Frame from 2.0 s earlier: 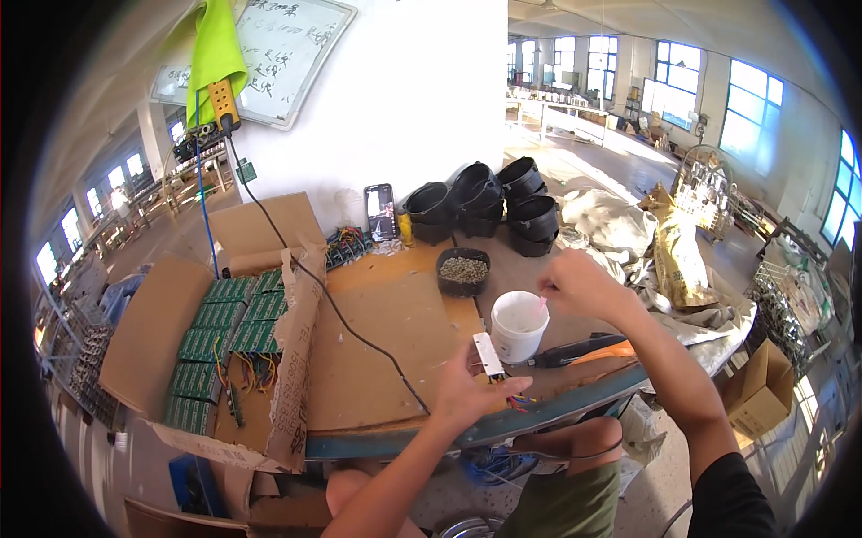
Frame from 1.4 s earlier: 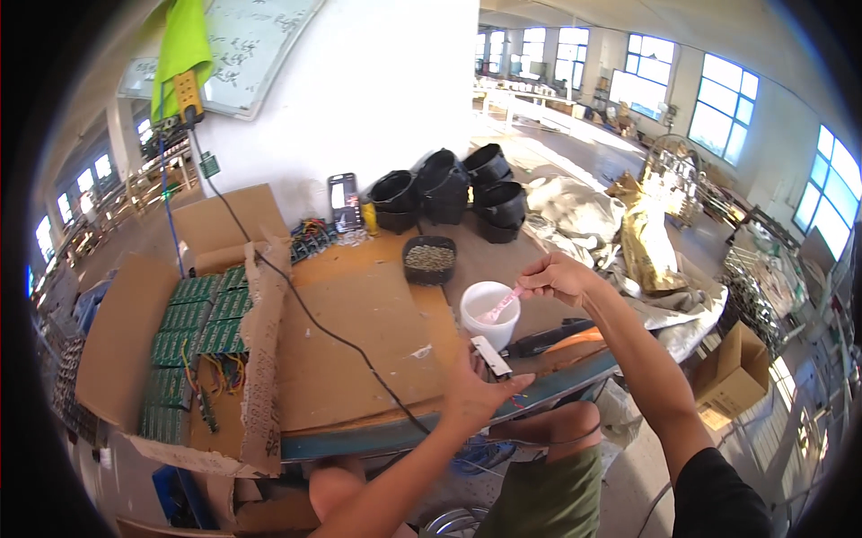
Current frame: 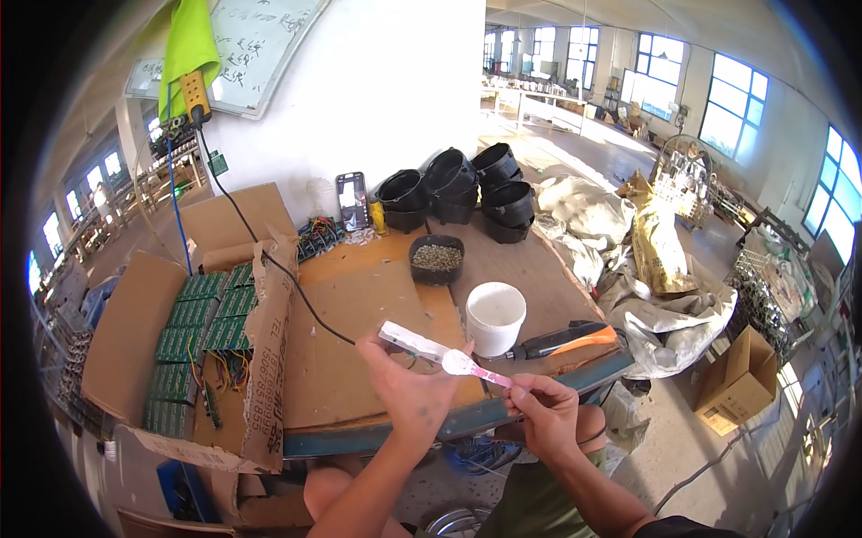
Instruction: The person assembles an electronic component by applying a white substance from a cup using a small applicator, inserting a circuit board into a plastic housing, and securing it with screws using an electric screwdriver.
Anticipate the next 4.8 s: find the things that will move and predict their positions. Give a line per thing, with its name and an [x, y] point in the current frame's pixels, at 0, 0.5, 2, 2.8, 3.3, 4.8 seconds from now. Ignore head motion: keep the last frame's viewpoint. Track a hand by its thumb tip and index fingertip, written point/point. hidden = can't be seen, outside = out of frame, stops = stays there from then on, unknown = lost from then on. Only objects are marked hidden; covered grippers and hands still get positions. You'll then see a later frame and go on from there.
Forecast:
pink applicator stick: [482, 373] [497, 367] [514, 318] stops
green circuit board with metal bar and wires: [418, 346] [417, 345] [418, 363] [401, 336] [395, 333] [397, 372]
left hand: [469, 348]/[395, 329] [466, 348]/[387, 327] [443, 361]/[431, 367] [402, 328]/[401, 341] [403, 335]/[390, 333] [417, 403]/[392, 339]
right hand: [516, 391]/[513, 379] [540, 382]/[535, 371] [651, 342]/[646, 337] [564, 441]/[566, 438] [557, 448]/[559, 447] [653, 413]/[649, 406]

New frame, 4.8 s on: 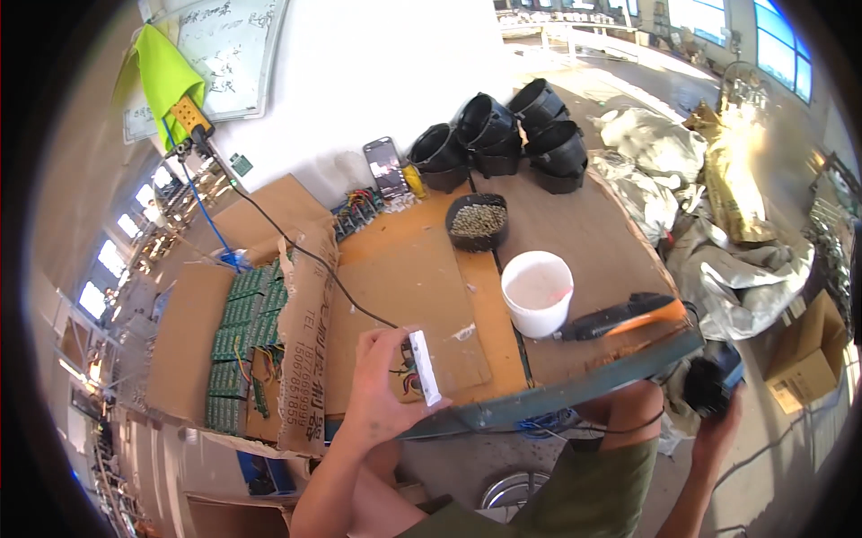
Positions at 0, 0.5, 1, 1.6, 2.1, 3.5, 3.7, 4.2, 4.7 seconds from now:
green circuit board with metal bar and wires: [420, 367] [382, 411] [516, 393] [597, 347] [599, 362] [515, 379] [516, 375] [521, 365] [521, 365]
round black plastic housing: [713, 379] [500, 395] [492, 395] [520, 392] [529, 371] [516, 379] [518, 372] [526, 358] [526, 358]
left hand: [445, 397]/[413, 333] [440, 474]/[401, 362] [539, 483]/[548, 338] [507, 431]/[499, 344] [537, 415]/[502, 338] [555, 389]/[486, 353] [556, 378]/[487, 354] [552, 392]/[460, 379] [477, 223]/[479, 218]
right hand: [717, 400]/[714, 390] [551, 421]/[541, 385] [549, 374]/[525, 432] [623, 350]/[611, 356] [631, 367]/[619, 349] [533, 364]/[525, 355] [531, 357]/[519, 349] [598, 300]/[591, 306] [624, 281]/[622, 311]

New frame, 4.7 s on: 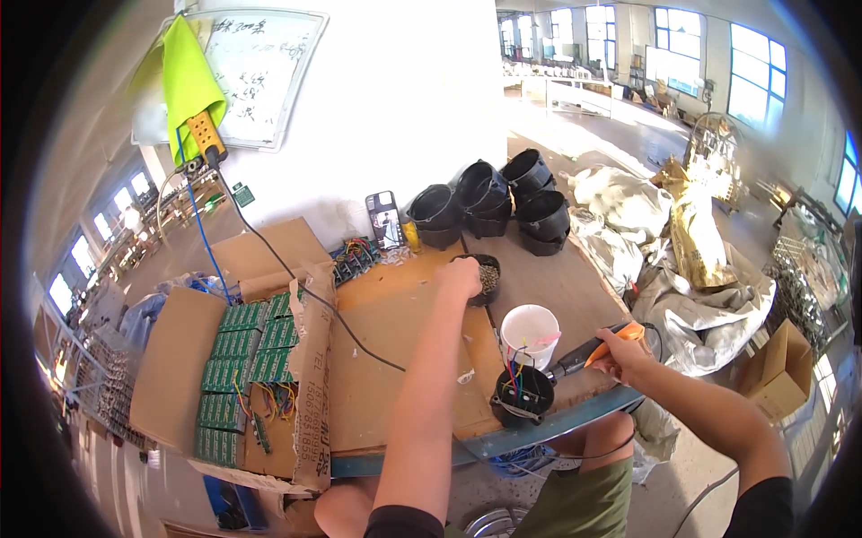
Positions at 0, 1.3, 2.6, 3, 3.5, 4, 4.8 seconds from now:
black and orange electric screwdriver: [599, 347] [691, 431] [673, 382] [658, 343] [627, 333] [614, 319] [617, 330]
small metal screw: hidden hidden [564, 397] [567, 376] hidden hidden hidden
left hand: [468, 279]/[470, 273] [437, 424]/[450, 425] [492, 431]/[461, 383] [519, 438]/[494, 384] [532, 441]/[489, 397] [535, 446]/[495, 404] [532, 438]/[503, 404]
right hand: [599, 330]/[597, 355] [669, 426]/[667, 387] [707, 382]/[695, 354] [663, 365]/[655, 344] [573, 376]/[585, 352] [563, 362]/[572, 344] [551, 377]/[559, 360]

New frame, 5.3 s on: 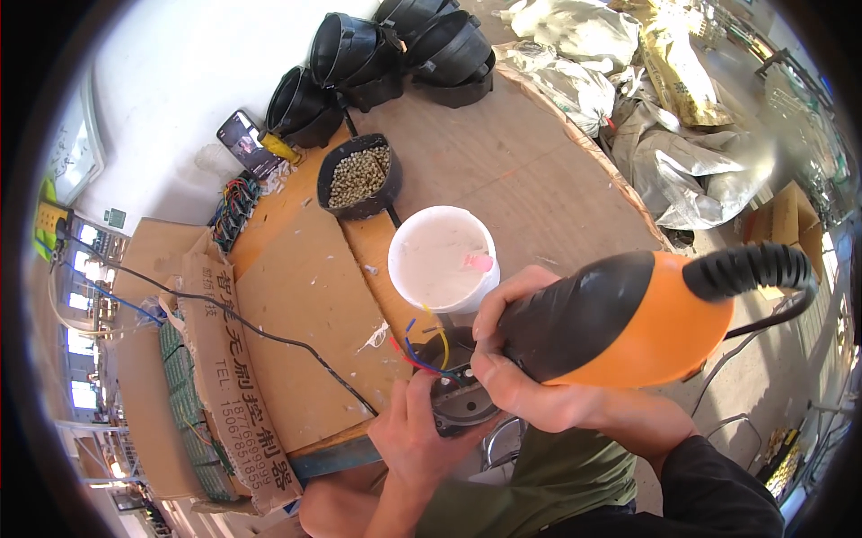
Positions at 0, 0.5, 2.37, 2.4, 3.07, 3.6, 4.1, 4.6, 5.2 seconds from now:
black and orange electric screwdriver: [613, 320] [601, 301] [639, 492] [640, 494] [644, 501] [672, 479] [681, 462] [683, 435] [686, 439]
left hand: [492, 403]/[435, 374] [494, 405]/[436, 372] [421, 467]/[448, 435] [422, 468]/[449, 437] [428, 460]/[464, 441] [427, 462]/[450, 434] [441, 457]/[462, 427] [454, 459]/[482, 430] [465, 458]/[491, 428]
right hand: [479, 372]/[480, 334] [469, 356]/[481, 324] [616, 510]/[647, 445] [611, 512]/[643, 446] [609, 529]/[633, 461] [662, 516]/[688, 444] [681, 496]/[699, 427] [685, 469]/[688, 406] [681, 487]/[696, 444]

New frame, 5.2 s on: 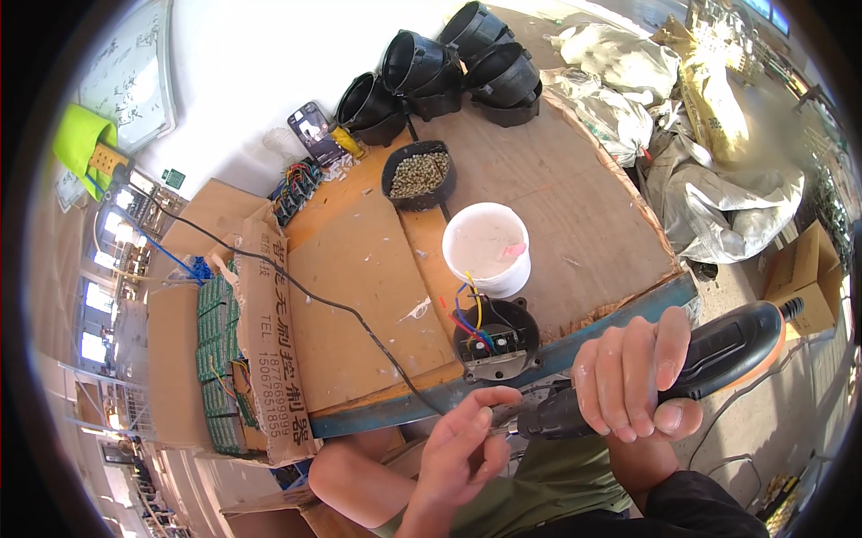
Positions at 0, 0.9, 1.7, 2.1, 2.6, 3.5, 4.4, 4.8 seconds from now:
green circuit board with metal bar and wires: [492, 350] [495, 361] [466, 351] [490, 356] [493, 360] [393, 528] hidden hidden
round black plastic housing: [496, 340] [498, 357] [477, 350] [491, 358] [498, 357] [391, 521] hidden hidden
black and orange electric screwdriver: [663, 371] [641, 383] [588, 385] [653, 395] [640, 338] [685, 251] [623, 263] [623, 263]
left hand: [482, 411]/[507, 393] [527, 398]/[454, 329] [445, 346]/[470, 327] [512, 389]/[453, 330] [522, 390]/[445, 331] [428, 523]/[332, 518] outside outside
right hand: [664, 423]/[670, 370] [540, 392]/[561, 349] [486, 385]/[492, 359] [538, 393]/[554, 358] [541, 348]/[557, 320] [709, 232]/[669, 223] unknown

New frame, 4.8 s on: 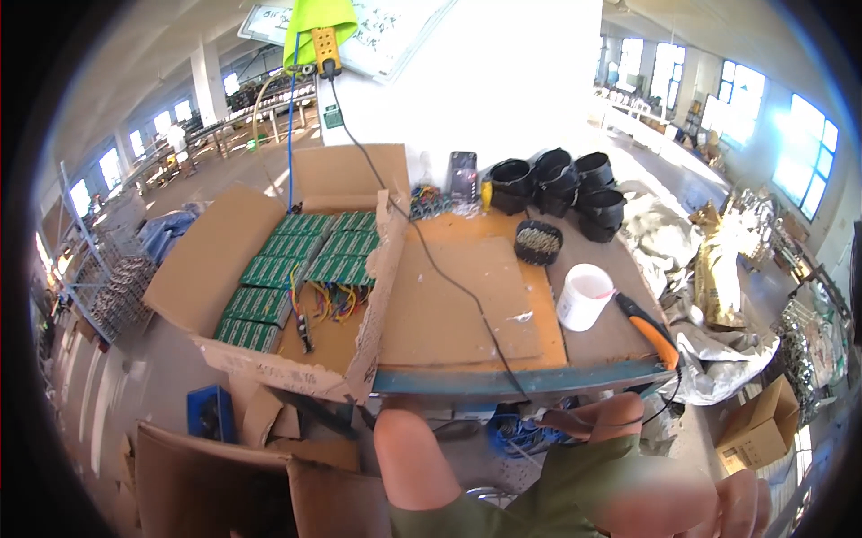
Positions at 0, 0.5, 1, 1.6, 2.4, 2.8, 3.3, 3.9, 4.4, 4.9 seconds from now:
green circuit board with metal bar and wires: [303, 332] [304, 337] [444, 355] [525, 361] [522, 344] [519, 363] [556, 366] [521, 282] [537, 301] [556, 316]
left hand: [230, 530]/outside [315, 321]/[292, 323] [427, 348]/[435, 322] [535, 332]/[536, 351] [502, 319]/[521, 326] [504, 323]/[524, 334] [586, 386]/[595, 328] [544, 292]/[532, 283] [561, 314]/[544, 296] [581, 329]/[563, 310]
right hand: outside [716, 529]/[721, 516] [510, 371]/[537, 298] [544, 350]/[552, 328] [527, 361]/[552, 309] [534, 360]/[537, 349] [556, 344]/[552, 366] [617, 290]/[628, 298] [602, 276]/[605, 277] [604, 284]/[604, 283]

